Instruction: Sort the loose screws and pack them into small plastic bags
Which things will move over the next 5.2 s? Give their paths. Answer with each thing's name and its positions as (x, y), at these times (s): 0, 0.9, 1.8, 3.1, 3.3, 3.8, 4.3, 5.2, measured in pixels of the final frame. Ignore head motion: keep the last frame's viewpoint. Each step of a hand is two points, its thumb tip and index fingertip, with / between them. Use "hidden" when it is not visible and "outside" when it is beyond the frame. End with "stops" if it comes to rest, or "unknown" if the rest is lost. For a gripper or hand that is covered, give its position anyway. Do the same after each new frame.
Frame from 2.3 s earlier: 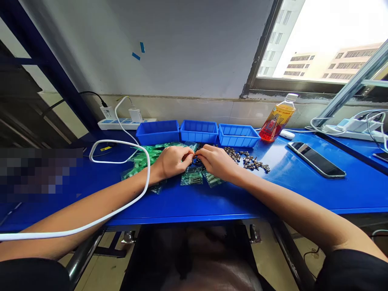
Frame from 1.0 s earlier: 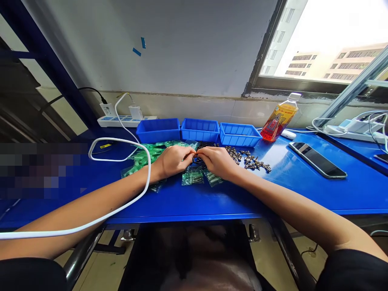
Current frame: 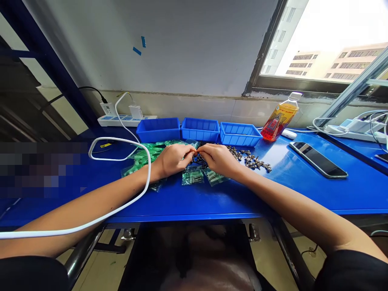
small dark screw: (197, 151) (196, 153) (196, 151) (202, 144) stops
left hand: (192, 153)/(195, 154) (192, 154)/(195, 156) (194, 157)/(194, 158) (194, 157)/(204, 144) (194, 157)/(205, 145) (195, 155)/(205, 150) (195, 154)/(204, 145) (194, 155)/(206, 145)
right hand: (201, 153)/(195, 154) (198, 154)/(195, 156) (200, 152)/(196, 154) (204, 147)/(202, 148) (205, 147)/(202, 148) (203, 150)/(201, 153) (204, 146)/(203, 148) (204, 147)/(202, 150)

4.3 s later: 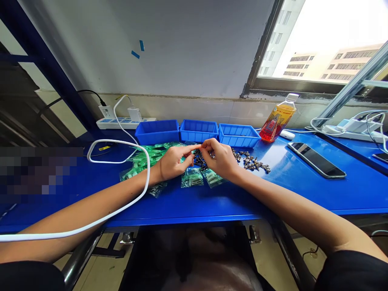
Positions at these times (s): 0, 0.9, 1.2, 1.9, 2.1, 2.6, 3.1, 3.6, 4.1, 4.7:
small dark screw: (201, 146) (200, 147) (201, 145) (202, 146) (201, 146) (199, 150) stops
left hand: (194, 156)/(203, 147) (193, 157)/(205, 147) (194, 159)/(205, 144) (194, 160)/(207, 147) (194, 160)/(205, 148) (196, 153)/(194, 156) (192, 152)/(196, 155) stops
right hand: (203, 148)/(202, 149) (203, 149)/(200, 152) (204, 147)/(201, 148) (205, 150)/(204, 152) (203, 151)/(204, 154) (203, 151)/(201, 151) (200, 153)/(200, 154) (199, 153)/(198, 154) (200, 153)/(198, 153) (199, 155)/(198, 157)

